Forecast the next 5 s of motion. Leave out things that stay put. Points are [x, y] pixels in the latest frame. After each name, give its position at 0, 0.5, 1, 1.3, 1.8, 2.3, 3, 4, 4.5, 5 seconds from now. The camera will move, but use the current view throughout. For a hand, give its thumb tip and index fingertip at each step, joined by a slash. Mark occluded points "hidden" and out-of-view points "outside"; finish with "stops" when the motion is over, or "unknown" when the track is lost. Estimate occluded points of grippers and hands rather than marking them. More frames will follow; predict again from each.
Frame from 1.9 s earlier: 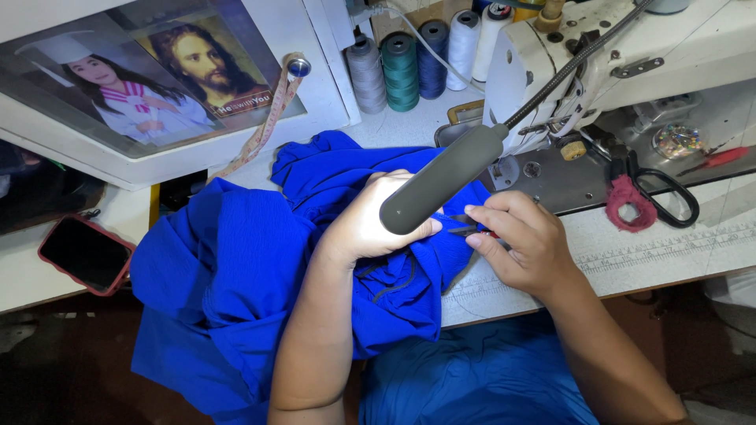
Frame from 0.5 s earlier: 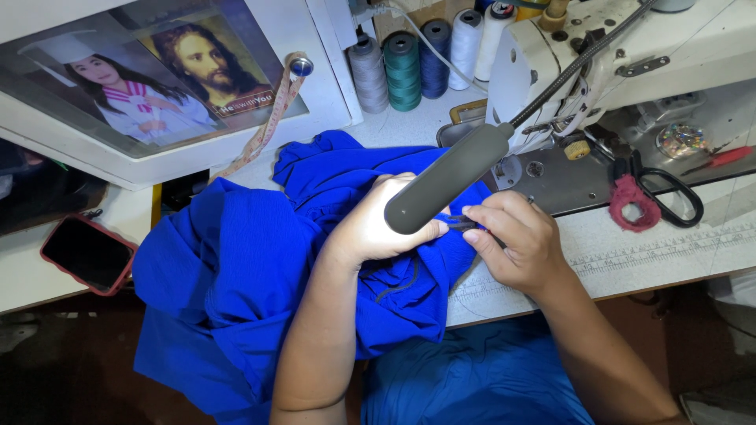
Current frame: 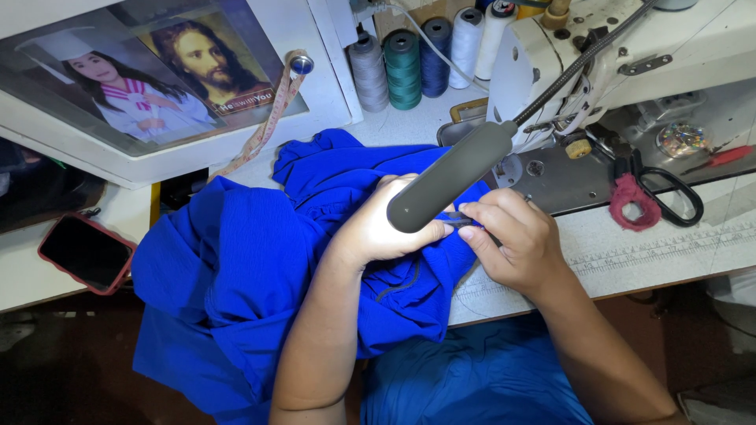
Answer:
royal blue garment: [293, 254] [294, 254] [294, 253] [295, 253] [295, 254] [295, 254] [296, 252] [296, 253] [302, 256] [303, 266]
red thread snips: [470, 222] [474, 221] [474, 223] [472, 222] [472, 221] [473, 222] [475, 227] [470, 225] [517, 298] [528, 289]
left hand: [454, 231]/[430, 221] [454, 231]/[438, 215] [454, 225]/[454, 206] [453, 226]/[455, 210] [456, 224]/[455, 213] [460, 225]/[457, 215] [465, 226]/[462, 213] [467, 224]/[464, 208] [455, 220]/[456, 205] [407, 181]/[414, 177]
right hand: [463, 226]/[461, 209] [470, 222]/[466, 213] [471, 225]/[467, 212] [465, 227]/[463, 210] [464, 225]/[463, 209] [465, 226]/[464, 213] [468, 230]/[466, 213] [464, 226]/[462, 215] [521, 305]/[516, 285] [544, 308]/[518, 276]

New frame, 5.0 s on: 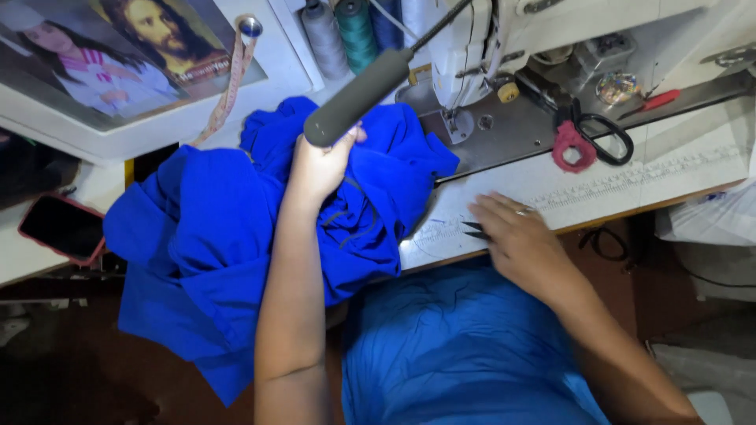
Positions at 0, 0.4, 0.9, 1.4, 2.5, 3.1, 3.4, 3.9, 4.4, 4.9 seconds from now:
red thread snips: [483, 233] [492, 206] [504, 174] [517, 165] stops
left hand: [355, 129]/[362, 125] [359, 267]/[357, 244] [446, 326]/[449, 312] [368, 188]/[378, 164] [364, 180]/[363, 154] [402, 222]/[394, 198] [467, 306]/[459, 275] [474, 266]/[466, 256] [500, 267]/[493, 261] [503, 274]/[488, 262]
right hand: [492, 243]/[467, 216] [475, 309]/[443, 314] [502, 191]/[497, 158] [395, 295]/[399, 238] [509, 259]/[499, 256] [485, 273]/[488, 274] [501, 288]/[503, 269] [534, 301]/[532, 260] stops

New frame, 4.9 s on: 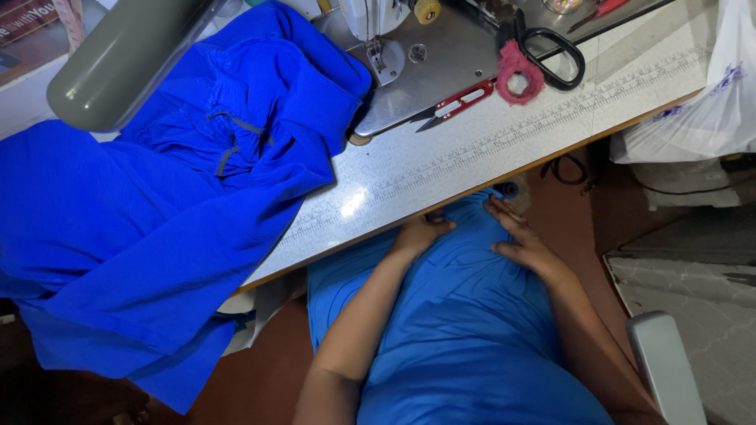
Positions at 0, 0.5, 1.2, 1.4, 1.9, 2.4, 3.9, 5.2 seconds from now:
left hand: [457, 225]/[443, 213] [465, 217]/[455, 207] [469, 206]/[444, 197] [476, 202]/[445, 193] [444, 206]/[436, 206] [436, 268]/[436, 261] [454, 224]/[457, 220] [401, 231]/[391, 209]
right hand: [489, 248]/[485, 206] [489, 248]/[486, 207] [487, 244]/[485, 207] [487, 244]/[484, 207] [487, 243]/[485, 207] [487, 242]/[483, 207] [463, 240]/[464, 223] [601, 99]/[598, 80]

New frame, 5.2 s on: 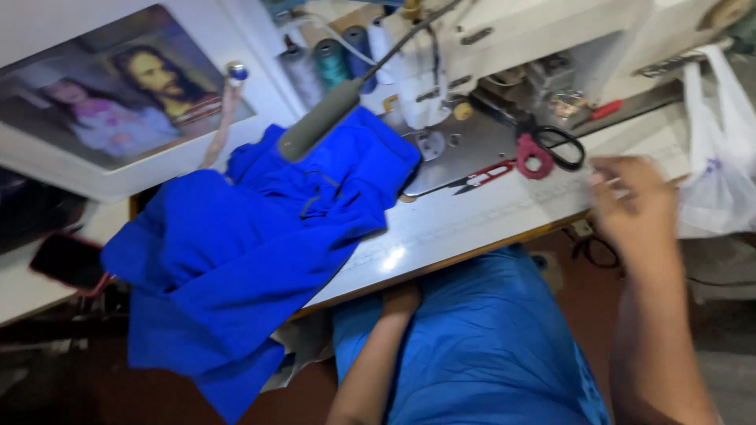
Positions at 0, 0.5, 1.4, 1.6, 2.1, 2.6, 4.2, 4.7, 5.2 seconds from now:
royal blue garment: [260, 230] [253, 244] [250, 263] [259, 260] [257, 255] [256, 258] [255, 251] [313, 226] [313, 226]
left hand: [434, 287]/[426, 269] [331, 356]/[332, 312] [300, 290]/[281, 274] [300, 293]/[283, 277] [257, 245]/[265, 252] [312, 267]/[311, 273] [336, 270]/[326, 255] unknown
right hand: [595, 180]/[592, 167] [364, 201]/[347, 157] [339, 217]/[325, 205] [391, 201]/[383, 186] [451, 210]/[444, 198] [307, 223]/[293, 215] [352, 233]/[362, 241] outside outside

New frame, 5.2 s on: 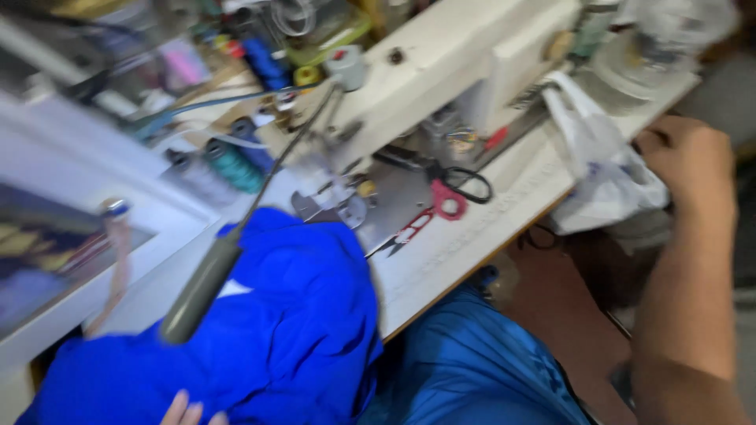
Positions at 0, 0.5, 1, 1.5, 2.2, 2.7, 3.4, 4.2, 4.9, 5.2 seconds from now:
royal blue garment: [242, 354] [212, 396] [167, 408] outside [156, 402] [175, 383] [198, 361] [187, 376] [179, 371] [177, 371]
left hand: [239, 383]/[224, 377] [284, 369]/[246, 357] [88, 423]/[93, 421] [125, 377]/[143, 370] [168, 322]/[151, 298] [261, 332]/[245, 327] [326, 320]/[291, 322] [311, 354]/[306, 341] [357, 370]/[345, 355] [348, 376]/[343, 362]
right hand: [643, 135]/[645, 135] [314, 300]/[299, 261] [304, 223]/[299, 217] outside outside [361, 367]/[356, 383] [390, 289]/[380, 285] [367, 342]/[354, 328] [319, 308]/[302, 296] [324, 309]/[307, 295]

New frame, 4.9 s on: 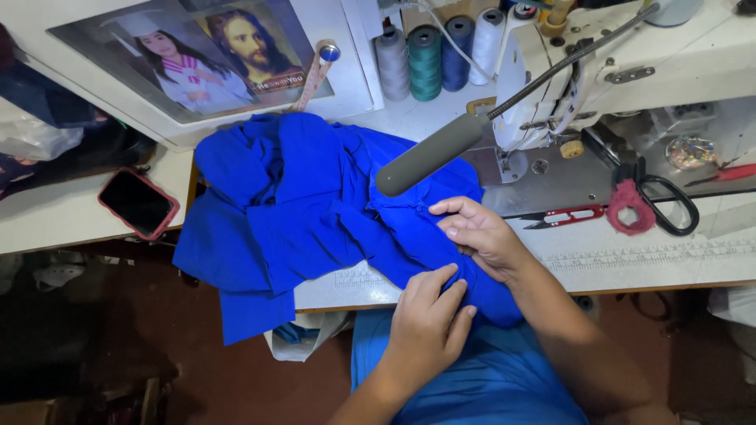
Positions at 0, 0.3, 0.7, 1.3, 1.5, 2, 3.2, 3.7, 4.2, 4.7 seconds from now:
royal blue garment: [337, 213] [334, 212] [334, 215] [330, 218] [328, 221] [325, 225] [315, 226] [322, 221] [324, 232] [319, 233]
left hand: [470, 304]/[465, 284] [459, 304]/[458, 290] [439, 284]/[426, 285] [344, 278]/[336, 271] [323, 268]/[309, 264] [309, 279]/[306, 262] [280, 247]/[263, 240] [469, 318]/[426, 282] [299, 274]/[301, 256] [284, 231]/[284, 218]
right hand: [445, 231]/[432, 212] [447, 235]/[435, 214] [441, 251]/[429, 224] [435, 311]/[432, 266] [440, 306]/[428, 292] [452, 257]/[452, 252] [505, 211]/[487, 205] [470, 196]/[468, 191] [471, 186]/[472, 180] [457, 192]/[454, 183]

